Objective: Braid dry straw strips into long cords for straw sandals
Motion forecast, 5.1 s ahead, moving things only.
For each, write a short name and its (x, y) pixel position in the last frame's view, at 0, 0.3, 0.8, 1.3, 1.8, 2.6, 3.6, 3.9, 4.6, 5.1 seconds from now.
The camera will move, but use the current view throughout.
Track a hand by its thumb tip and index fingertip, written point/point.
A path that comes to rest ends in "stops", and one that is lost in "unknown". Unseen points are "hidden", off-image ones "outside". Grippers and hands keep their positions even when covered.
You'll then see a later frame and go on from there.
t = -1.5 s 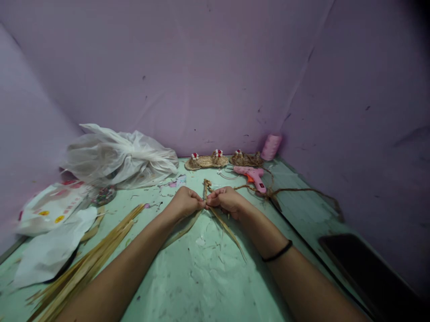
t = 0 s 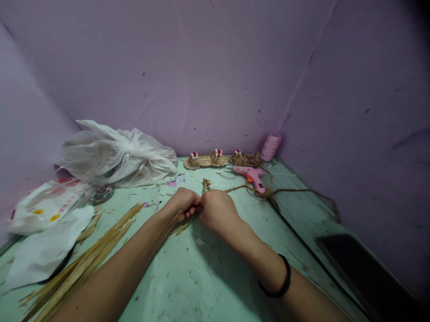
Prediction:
left hand: (198, 206)/(199, 206) (199, 198)/(197, 200) (202, 204)/(201, 206) (200, 201)/(199, 194) (201, 212)/(192, 216) (203, 201)/(200, 187) (196, 194)/(193, 194) (198, 200)/(197, 202) (204, 195)/(204, 197) (205, 204)/(206, 206)
right hand: (200, 211)/(200, 210) (206, 185)/(211, 195) (204, 201)/(204, 202) (204, 200)/(203, 200) (206, 196)/(207, 198) (203, 200)/(201, 201) (205, 197)/(208, 196) (205, 199)/(206, 198) (205, 199)/(208, 197) (201, 200)/(206, 203)

